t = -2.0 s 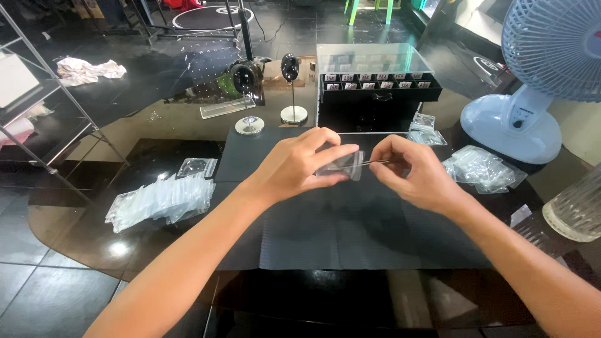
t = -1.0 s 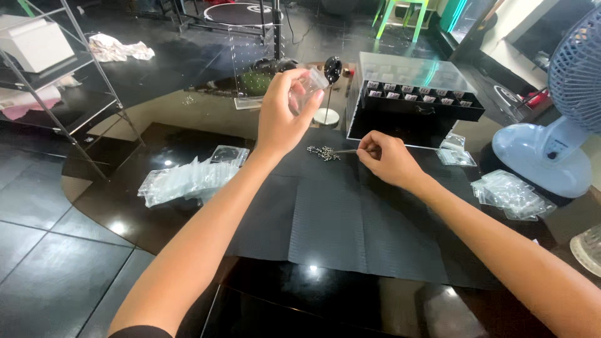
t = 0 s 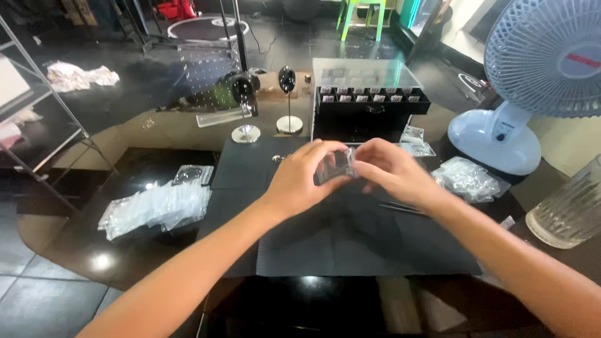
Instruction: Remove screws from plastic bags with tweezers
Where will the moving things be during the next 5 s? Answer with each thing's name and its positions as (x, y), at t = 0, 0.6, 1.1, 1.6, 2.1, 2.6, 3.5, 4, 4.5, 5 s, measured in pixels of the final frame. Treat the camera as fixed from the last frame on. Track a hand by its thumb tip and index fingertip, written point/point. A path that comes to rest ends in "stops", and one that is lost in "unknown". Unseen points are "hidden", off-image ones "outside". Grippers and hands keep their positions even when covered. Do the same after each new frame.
small clear zip bag: (336, 166) (345, 185) (346, 190) (346, 187) (346, 187) (345, 184) (346, 178) (348, 184) (267, 136) (193, 178)
left hand: (349, 181)/(345, 150) (344, 173)/(344, 173) (346, 173)/(345, 175) (345, 175)/(345, 176) (345, 175)/(344, 174) (341, 171)/(341, 173) (342, 166)/(342, 167) (344, 168)/(347, 170) (267, 113)/(278, 113) (203, 169)/(203, 163)
right hand: (354, 166)/(352, 156) (350, 171)/(349, 169) (349, 174)/(347, 175) (350, 175)/(348, 176) (349, 174)/(348, 176) (352, 173)/(350, 173) (355, 167)/(354, 171) (353, 172)/(352, 172) (362, 167)/(357, 158) (361, 171)/(355, 167)

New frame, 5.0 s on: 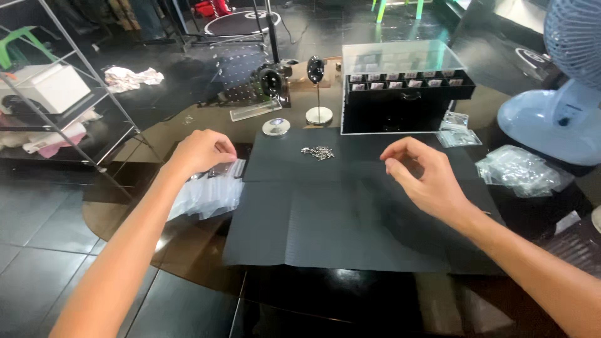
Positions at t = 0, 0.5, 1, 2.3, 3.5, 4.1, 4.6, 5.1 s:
metal tweezers: (480, 199) (480, 199) (480, 199) (480, 199) (480, 199) (480, 199) (480, 199) (442, 198)
small clear zip bag: hidden hidden (510, 160) (372, 185) (368, 171) (374, 173) (373, 162) (369, 159)
left hand: (234, 160)/(234, 155) (322, 144)/(321, 148) (350, 166)/(342, 175) (376, 170)/(375, 169) (387, 195)/(380, 155) (389, 185)/(387, 164) (376, 167)/(379, 150) (376, 160)/(377, 150)
right hand: (390, 161)/(384, 157) (516, 154)/(504, 153) (508, 160)/(499, 158) (383, 175)/(382, 181) (384, 177)/(381, 178) (386, 175)/(388, 180) (416, 173)/(416, 170) (450, 207)/(457, 204)

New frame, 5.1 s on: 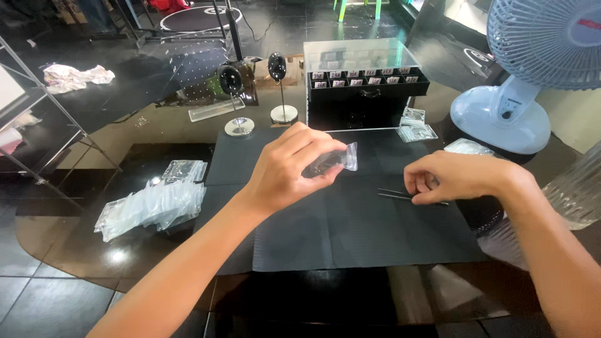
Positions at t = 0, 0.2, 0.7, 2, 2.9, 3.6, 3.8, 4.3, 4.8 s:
metal tweezers: (407, 196) (405, 194) (383, 165) (370, 163) (319, 141) (389, 169) (407, 189) (436, 193) (436, 193)
small clear zip bag: (335, 160) (333, 159) (333, 162) (339, 169) (261, 102) (288, 121) (312, 143) (320, 146) (338, 155)
left hand: (342, 160)/(342, 150) (341, 160)/(341, 150) (341, 166)/(342, 151) (344, 179)/(346, 160) (273, 108)/(265, 85) (296, 129)/(294, 105) (319, 153)/(320, 128) (340, 157)/(333, 128) (336, 148)/(333, 146)
right hand: (415, 201)/(420, 198) (418, 197)/(420, 198) (392, 172)/(391, 168) (367, 169)/(360, 165) (332, 141)/(330, 136) (403, 165)/(400, 168) (420, 193)/(420, 194) (334, 141)/(330, 126) (346, 144)/(346, 135)

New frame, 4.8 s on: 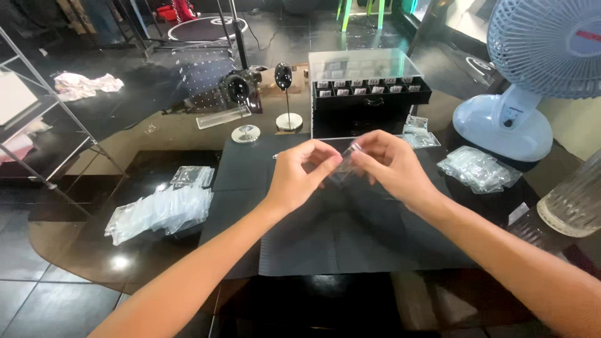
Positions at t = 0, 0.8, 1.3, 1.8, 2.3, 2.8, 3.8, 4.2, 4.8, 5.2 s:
small clear zip bag: (344, 165) (351, 188) (350, 189) (348, 186) (347, 184) (347, 184) (347, 176) (346, 181) (195, 170) (191, 179)
left hand: (341, 159)/(339, 157) (349, 173)/(347, 170) (348, 173)/(347, 175) (347, 172)/(344, 173) (342, 170)/(340, 173) (345, 172)/(344, 172) (342, 163)/(343, 164) (346, 165)/(349, 165) (204, 157)/(210, 152) (195, 176)/(197, 165)
right hand: (352, 155)/(351, 146) (353, 174)/(351, 174) (351, 175)/(349, 176) (354, 172)/(349, 173) (353, 170)/(348, 170) (354, 172)/(351, 172) (360, 163)/(358, 163) (355, 167)/(353, 168) (366, 165)/(358, 161) (368, 167)/(359, 168)

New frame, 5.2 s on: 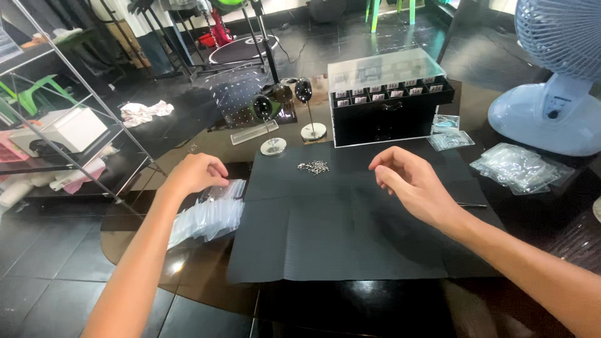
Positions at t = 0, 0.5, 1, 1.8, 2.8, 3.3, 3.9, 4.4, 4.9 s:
small clear zip bag: hidden hidden hidden (504, 133) (494, 162) (472, 123) (363, 170) (365, 184) (360, 195)
left hand: (225, 186)/(226, 177) (339, 157)/(334, 166) (342, 173)/(334, 184) (342, 178)/(331, 187) (340, 181)/(333, 190) (343, 175)/(338, 183) (355, 169)/(356, 168) (367, 176)/(366, 168) (366, 179)/(362, 174)
right hand: (380, 171)/(371, 172) (470, 152)/(469, 148) (504, 158)/(507, 144) (521, 117)/(520, 119) (493, 178)/(498, 162) (479, 118)/(476, 118) (387, 165)/(389, 154) (379, 174)/(365, 170) (372, 178)/(367, 174)

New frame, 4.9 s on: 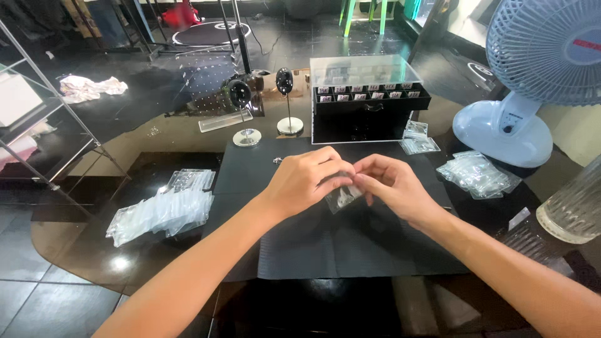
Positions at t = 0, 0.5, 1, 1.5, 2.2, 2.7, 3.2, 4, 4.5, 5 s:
metal tweezers: (447, 208) (447, 208) (447, 208) (447, 208) (447, 208) (447, 208) (407, 203) (378, 167) (369, 172) (362, 171)
small clear zip bag: (343, 194) (340, 199) (340, 210) (344, 189) (343, 177) (342, 173) (331, 160) (335, 169) (343, 178) (343, 178)
left hand: (351, 179)/(347, 174) (350, 186)/(346, 181) (347, 196)/(340, 181) (360, 200)/(351, 173) (353, 190)/(354, 161) (351, 182)/(355, 158) (339, 164)/(340, 148) (343, 175)/(348, 155) (340, 185)/(351, 167) (337, 185)/(351, 167)
right hand: (355, 179)/(349, 174) (354, 183)/(351, 169) (349, 195)/(345, 184) (361, 186)/(354, 183) (358, 177)/(360, 174) (357, 170)/(359, 169) (419, 209)/(425, 207) (388, 172)/(385, 169) (372, 175)/(368, 171) (368, 176)/(366, 170)

